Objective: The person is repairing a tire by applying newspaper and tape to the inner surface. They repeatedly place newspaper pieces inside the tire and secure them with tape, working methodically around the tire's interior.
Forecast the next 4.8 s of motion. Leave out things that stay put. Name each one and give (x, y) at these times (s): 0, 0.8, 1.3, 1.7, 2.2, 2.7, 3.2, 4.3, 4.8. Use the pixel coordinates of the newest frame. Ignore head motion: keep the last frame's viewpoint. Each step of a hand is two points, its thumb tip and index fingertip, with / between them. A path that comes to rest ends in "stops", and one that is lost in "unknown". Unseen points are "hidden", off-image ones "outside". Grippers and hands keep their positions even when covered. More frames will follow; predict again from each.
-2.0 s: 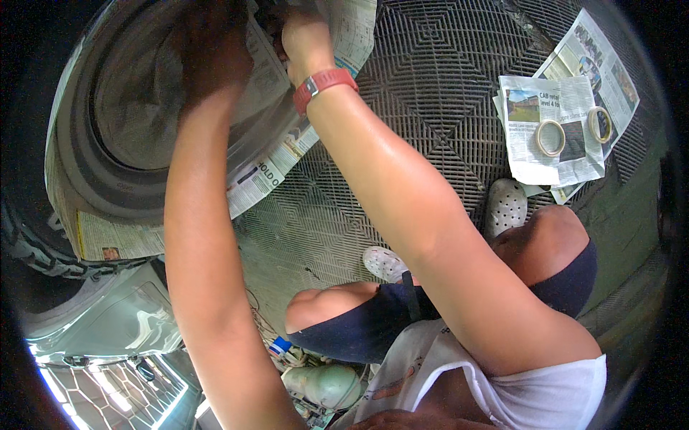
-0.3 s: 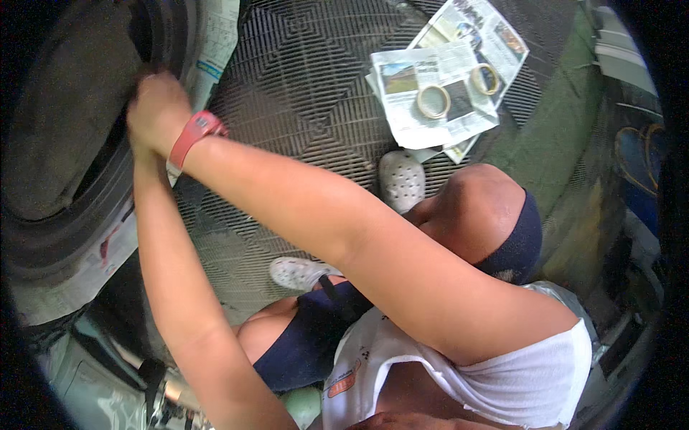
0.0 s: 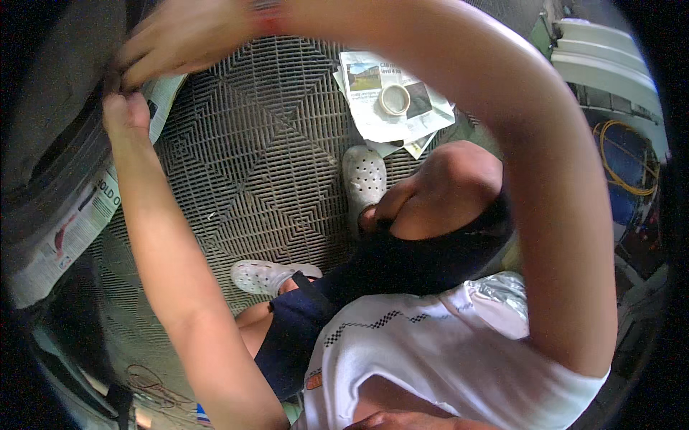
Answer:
cream masking tape roll: (394, 100) (401, 116) (369, 81) (336, 80) (377, 76) (399, 106) stops
short strip of masking tape: hidden hidden hidden (326, 75) (256, 62) (235, 35) hidden (133, 62) (118, 55)
left hand: (114, 68)/(116, 56) (327, 61)/(323, 54) (329, 73)/(320, 62) (321, 65)/(309, 67) (246, 55)/(241, 62) (202, 38)/(218, 41) (136, 74)/(144, 70) (104, 59)/(115, 46) (111, 50)/(113, 38)
right hand: (163, 72)/(133, 76) (408, 123)/(401, 110) (377, 94)/(376, 86) (344, 80)/(337, 67) (369, 96)/(365, 84) (303, 27)/outside outside (139, 74)/(145, 75) (123, 58)/(120, 70)

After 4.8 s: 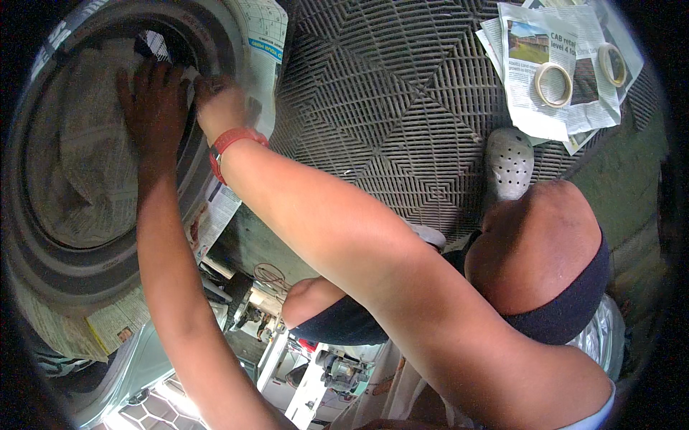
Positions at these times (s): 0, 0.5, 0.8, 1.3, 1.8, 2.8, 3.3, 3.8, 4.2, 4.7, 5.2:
left hand: (180, 78)/(174, 66) (179, 76)/(174, 56) (181, 80)/(181, 61) (180, 77)/(179, 62) (179, 82)/(181, 56) (183, 76)/(180, 58) (185, 72)/(178, 60) (181, 60)/(176, 56) (183, 72)/(184, 49) (215, 157)/(205, 136) (178, 154)/(171, 160)
right hand: (199, 76)/(205, 79) (198, 63)/(207, 64) (203, 72)/(208, 75) (217, 79)/(221, 70) (215, 76)/(213, 70) (205, 79)/(202, 85) (193, 96)/(195, 98) (199, 81)/(196, 77) (195, 71)/(194, 57) (216, 65)/(216, 46) (199, 68)/(188, 59)

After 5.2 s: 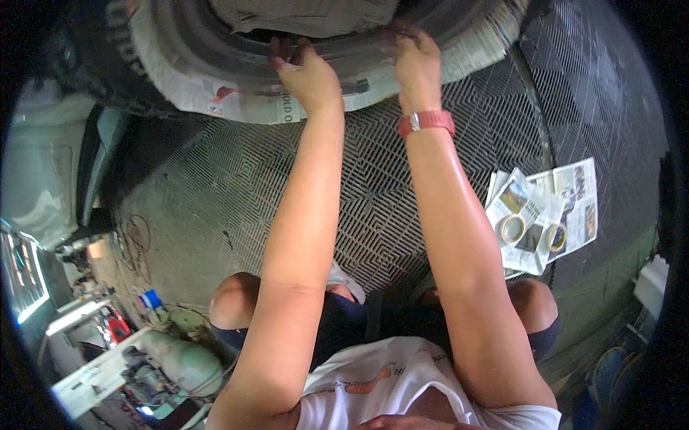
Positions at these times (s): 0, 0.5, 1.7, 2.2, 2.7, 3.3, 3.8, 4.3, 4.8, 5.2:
newspaper sheet with colour photos: (522, 220) (522, 220) (522, 220) (522, 220) (522, 220) (522, 220) (517, 218) (522, 222) (524, 209) (484, 153)
left hand: (307, 41)/(281, 37) (268, 28)/(244, 23) (249, 16)/(253, 6) (250, 16)/outside (255, 21)/(262, 6) (264, 37)/(287, 39) (342, 42)/(348, 44) (373, 23)/(381, 14) (485, 187)/(503, 152) (408, 174)/(414, 148)
right hand: (398, 37)/(393, 25) (445, 112)/(436, 105) (392, 187)/(385, 164) (401, 179)/(395, 154) (397, 179)/(395, 155) (614, 144)/(611, 141) (530, 232)/(536, 228) (532, 223)/(541, 219) (501, 233)/(504, 224) (532, 123)/(510, 109)

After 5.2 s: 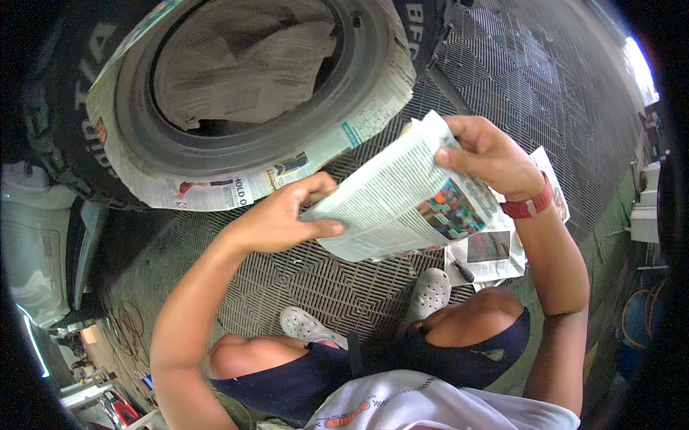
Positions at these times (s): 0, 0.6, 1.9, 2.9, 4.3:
cream masking tape roll: hidden hidden (420, 188) (231, 228) (229, 242)
newspaper sheet with colour photos: (401, 199) (257, 249) (240, 256) (219, 251) (190, 269)
left hand: (339, 236)/(342, 211) (247, 238)/(255, 235) (180, 251)/(169, 229) (198, 236)/(192, 232) (138, 228)/(145, 232)
right hand: (431, 159)/(413, 152) (245, 270)/(256, 209) (425, 192)/(420, 184) (229, 243)/(226, 217) (245, 258)/(224, 211)

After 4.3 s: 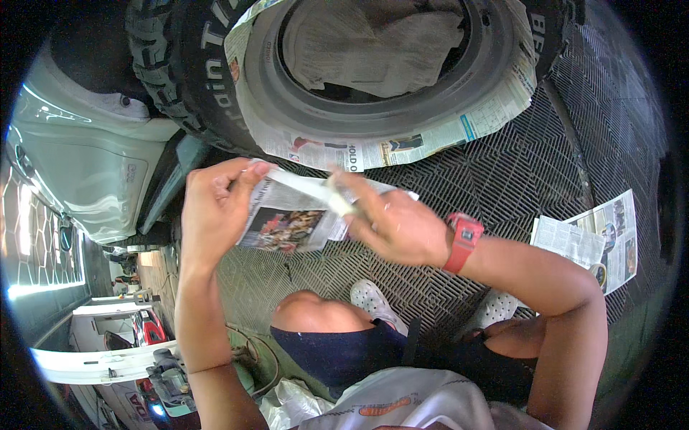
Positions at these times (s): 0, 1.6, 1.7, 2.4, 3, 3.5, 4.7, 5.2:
cream masking tape roll: (340, 198) (375, 211) (374, 212) (376, 212) (377, 213) (386, 215) (352, 230) (389, 200)
newspaper sheet with colour photos: (296, 213) (292, 250) (293, 249) (345, 246) (330, 242) (340, 235) (349, 261) (349, 228)
left hand: (257, 161)/(261, 167) (213, 190)/(209, 177) (220, 196)/(212, 179) (317, 225)/(313, 223) (313, 233)/(318, 226) (317, 243)/(319, 237) (328, 231)/(323, 219) (329, 227)/(332, 221)
right hand: (357, 215)/(348, 166) (360, 211)/(368, 225) (361, 211)/(370, 224) (359, 226)/(372, 227) (381, 233)/(371, 204) (381, 225)/(371, 197) (356, 237)/(366, 234) (387, 213)/(379, 184)

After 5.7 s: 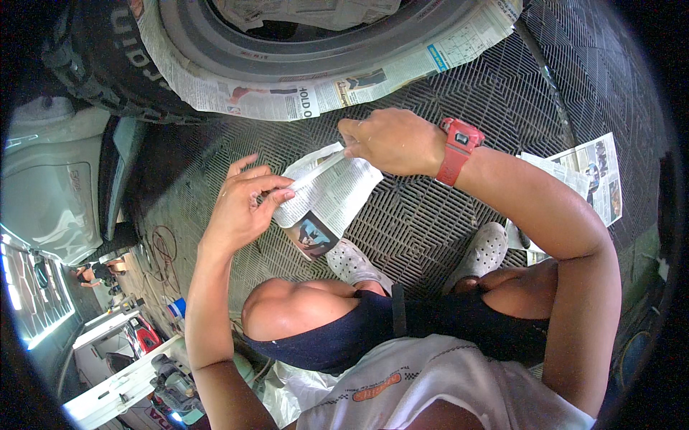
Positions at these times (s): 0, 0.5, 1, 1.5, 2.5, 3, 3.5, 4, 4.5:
cream masking tape roll: (352, 140) (318, 175) (354, 141) (457, 168) (541, 200) stops
newspaper sheet with colour photos: (326, 196) (333, 214) (329, 206) (343, 184) (375, 66) (339, 48) (363, 54) (361, 54) (356, 48)
left hand: (287, 193)/(290, 186) (319, 186)/(312, 169) (319, 174)/(309, 169) (287, 184)/(287, 162) (327, 37)/(291, 16) (301, 35)/(300, 33) (290, 35)/(283, 40) (281, 31)/(284, 28) (271, 34)/(279, 30)
right hand: (352, 153)/(357, 138) (345, 182)/(338, 163) (355, 152)/(352, 143) (512, 164)/(512, 144) outside (255, 18)/(255, 10) (255, 11)/(249, 1) (247, 17)/(230, 7) (242, 24)/(228, 11)

